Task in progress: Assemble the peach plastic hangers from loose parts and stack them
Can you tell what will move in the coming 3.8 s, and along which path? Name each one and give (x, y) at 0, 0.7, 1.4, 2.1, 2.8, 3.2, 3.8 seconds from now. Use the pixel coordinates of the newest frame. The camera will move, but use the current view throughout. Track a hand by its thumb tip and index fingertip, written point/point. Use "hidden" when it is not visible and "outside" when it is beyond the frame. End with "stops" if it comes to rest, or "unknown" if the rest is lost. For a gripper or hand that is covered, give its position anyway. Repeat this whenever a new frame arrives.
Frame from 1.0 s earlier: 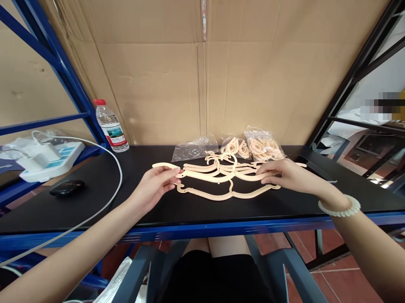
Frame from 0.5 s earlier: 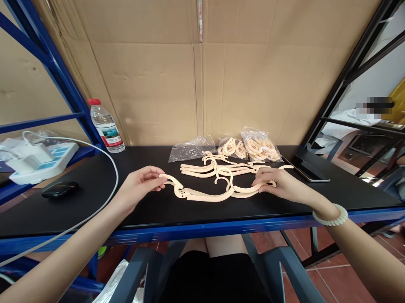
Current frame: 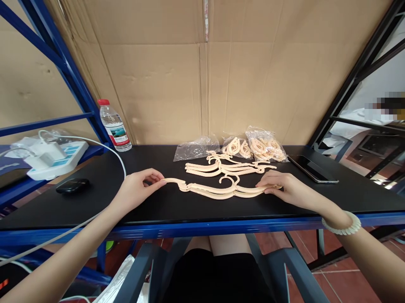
peach plastic hanger: (220, 170) (220, 170) (221, 169) (223, 158) (229, 151) (233, 147) (259, 139)
left hand: (168, 181)/(163, 182) (178, 175)/(176, 174) (206, 176)/(206, 175) (209, 167)/(209, 167) (212, 161)/(207, 160) (214, 157)/(214, 154) (227, 147)/(229, 144)
right hand: (264, 188)/(257, 191) (266, 158)/(260, 160) (237, 177)/(235, 175) (239, 168)/(233, 164) (229, 159)/(242, 159) (231, 151)/(246, 155) (258, 141)/(269, 145)

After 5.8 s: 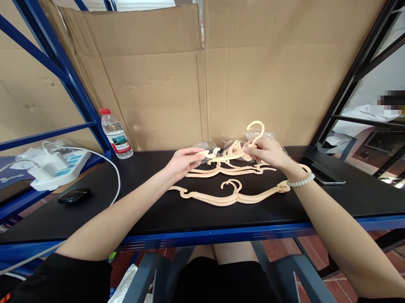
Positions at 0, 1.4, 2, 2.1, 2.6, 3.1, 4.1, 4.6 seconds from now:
peach plastic hanger: (249, 147) (248, 150) (248, 150) (248, 150) (247, 150) (248, 151) (243, 153) (239, 154)
small curved peach hanger end piece: (209, 154) (196, 149) (191, 154) (191, 149) (190, 148) (195, 150) (194, 152) (190, 150)
left hand: (206, 157)/(204, 152) (200, 143)/(195, 151) (205, 161)/(207, 156) (203, 159)/(204, 156) (203, 159)/(198, 157) (206, 163)/(204, 163) (204, 164)/(202, 164) (203, 162)/(199, 162)
right hand: (243, 150)/(254, 157) (240, 153)/(248, 158) (242, 151)/(251, 159) (242, 151)/(249, 158) (241, 152)/(245, 158) (241, 152)/(243, 156) (234, 157)/(239, 160) unknown

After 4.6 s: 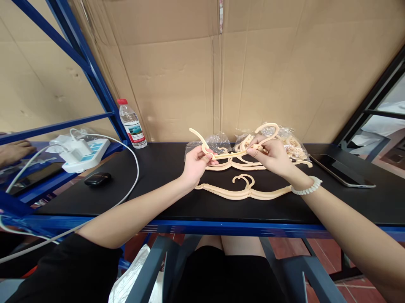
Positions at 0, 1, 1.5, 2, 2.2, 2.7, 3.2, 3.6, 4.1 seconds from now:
peach plastic hanger: (254, 147) (251, 139) (251, 165) (249, 180) (248, 181) (244, 183) stops
small curved peach hanger end piece: (202, 141) (193, 141) (191, 155) (193, 171) (192, 171) (191, 175) stops
left hand: (216, 154)/(212, 154) (212, 151)/(204, 144) (194, 156)/(190, 154) (192, 169)/(190, 169) (191, 170)/(189, 170) (190, 174)/(187, 174) (190, 171)/(186, 172) (201, 164)/(198, 166) (207, 155)/(205, 156)

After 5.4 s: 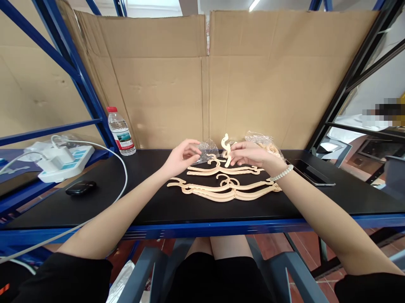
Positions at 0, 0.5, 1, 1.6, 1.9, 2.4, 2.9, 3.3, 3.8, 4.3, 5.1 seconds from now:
peach plastic hanger: (219, 170) (219, 170) (219, 170) (219, 170) (220, 170) (227, 159) (233, 154) (239, 149) (239, 149) (239, 150) (234, 154)
small curved peach hanger end piece: (227, 149) (213, 164) (193, 146) (183, 146) (187, 150) (184, 147) (189, 149) (191, 151) (193, 151) (193, 149) (194, 153)
left hand: (202, 158)/(201, 148) (210, 161)/(210, 173) (201, 152)/(199, 155) (194, 151)/(195, 152) (200, 157)/(199, 157) (196, 152)/(195, 154) (202, 156)/(201, 157) (204, 160)/(201, 161) (203, 163)/(201, 162) (205, 161)/(200, 162) (206, 167)/(200, 165)
right hand: (229, 156)/(230, 158) (214, 156)/(215, 160) (237, 149)/(235, 150) (232, 166)/(232, 167) (227, 174)/(227, 174) (236, 166)/(235, 163) unknown

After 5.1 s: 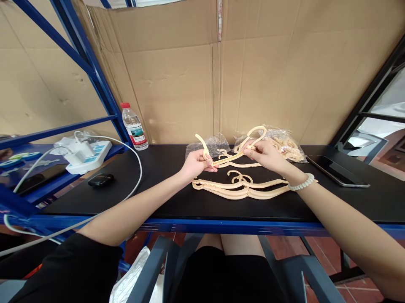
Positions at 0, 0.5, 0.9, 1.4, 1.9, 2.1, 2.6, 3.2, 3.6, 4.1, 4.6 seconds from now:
peach plastic hanger: (249, 148) (248, 148) (250, 145) (248, 146) (251, 151) (252, 154) (248, 171) (246, 177) (243, 176) stops
small curved peach hanger end piece: (205, 147) (199, 143) (202, 141) (201, 142) (195, 142) (195, 144) (193, 168) stops
left hand: (217, 162)/(211, 160) (211, 155)/(207, 155) (215, 150)/(211, 153) (215, 159)/(209, 156) (206, 144)/(204, 146) (198, 143)/(195, 142) (194, 170)/(194, 168) (194, 170)/(193, 171) (196, 171)/(194, 171) (199, 170)/(197, 170) (205, 163)/(205, 164)
right hand: (242, 149)/(253, 158) (239, 148)/(248, 156) (242, 145)/(253, 154) (239, 147)/(249, 155) (245, 148)/(251, 149) (246, 152)/(252, 152) (244, 171)/(239, 158) (239, 169)/(245, 171) (236, 164)/(232, 165) (247, 158)/(239, 159) (273, 155)/(265, 155)

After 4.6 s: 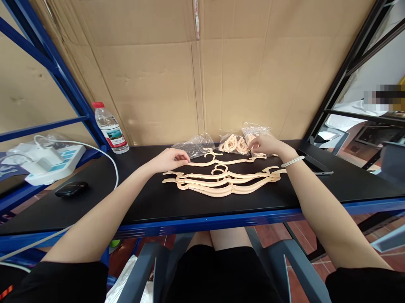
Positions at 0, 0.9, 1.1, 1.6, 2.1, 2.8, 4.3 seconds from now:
peach plastic hanger: (215, 160) (215, 160) (215, 160) (215, 160) (215, 160) (214, 163) (229, 146)
small curved peach hanger end piece: hidden (222, 148) (220, 144) (216, 142) (208, 154) (195, 143) (177, 148)
left hand: (190, 163)/(190, 164) (193, 158)/(191, 159) (192, 157)/(192, 157) (182, 159)/(191, 152) (208, 163)/(210, 160) (202, 155)/(199, 152) (193, 158)/(188, 155)
right hand: (254, 151)/(248, 152) (227, 157)/(229, 158) (232, 149)/(235, 150) (228, 140)/(232, 141) (210, 141)/(210, 142) (216, 164)/(218, 165) (226, 148)/(225, 145)

